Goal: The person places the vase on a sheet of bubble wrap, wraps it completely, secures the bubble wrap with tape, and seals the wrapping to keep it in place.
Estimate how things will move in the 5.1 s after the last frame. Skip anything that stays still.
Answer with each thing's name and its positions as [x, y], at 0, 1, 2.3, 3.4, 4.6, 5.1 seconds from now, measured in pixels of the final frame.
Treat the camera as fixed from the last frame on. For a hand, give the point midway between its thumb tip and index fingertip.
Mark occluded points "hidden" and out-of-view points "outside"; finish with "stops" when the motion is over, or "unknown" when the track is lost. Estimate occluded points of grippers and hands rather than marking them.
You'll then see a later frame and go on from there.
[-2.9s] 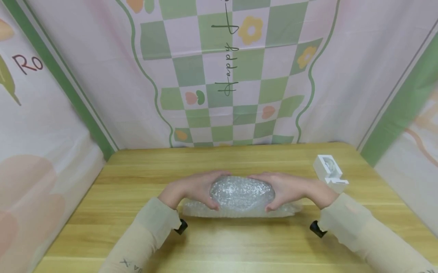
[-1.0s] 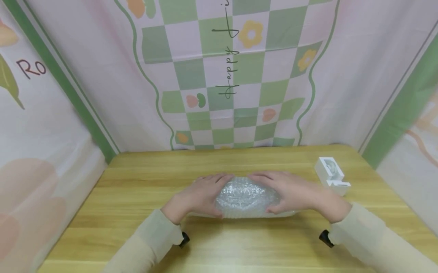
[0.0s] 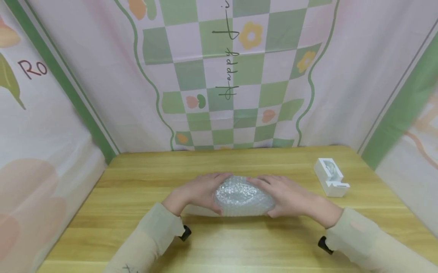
right hand: [265, 196] [268, 198] [268, 191] [269, 188] [271, 193] [270, 197]

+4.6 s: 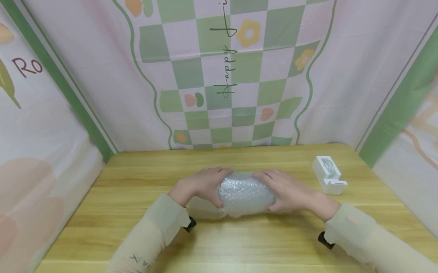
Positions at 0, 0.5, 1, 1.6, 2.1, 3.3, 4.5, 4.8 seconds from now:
right hand: [269, 191] [269, 195] [268, 193] [267, 189] [267, 190] [269, 186] [271, 178] [275, 176]

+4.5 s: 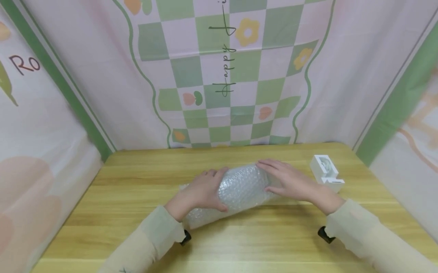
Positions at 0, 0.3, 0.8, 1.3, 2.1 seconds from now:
right hand: [270, 177] [273, 174] [285, 173] [311, 166] [348, 172]

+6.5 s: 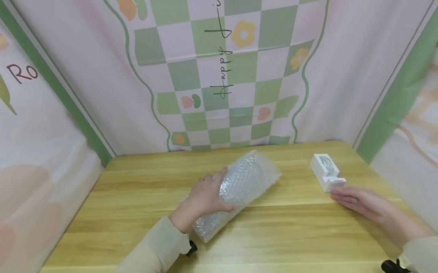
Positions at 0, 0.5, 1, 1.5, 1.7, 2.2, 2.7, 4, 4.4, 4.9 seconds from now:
piece of clear tape: [333, 189] [321, 184] [286, 178] [254, 187] [249, 189] [246, 192] [244, 191] [244, 188] hidden hidden
right hand: [346, 191] [335, 190] [299, 182] [267, 192] [262, 194] [259, 197] [257, 197] [254, 191] [251, 188] [249, 186]

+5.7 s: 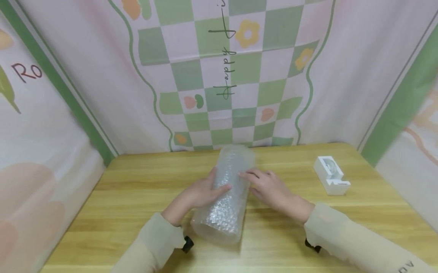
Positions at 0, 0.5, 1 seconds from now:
left hand: [232, 175] [227, 178] [212, 169]
right hand: [254, 182] [257, 181] [267, 168]

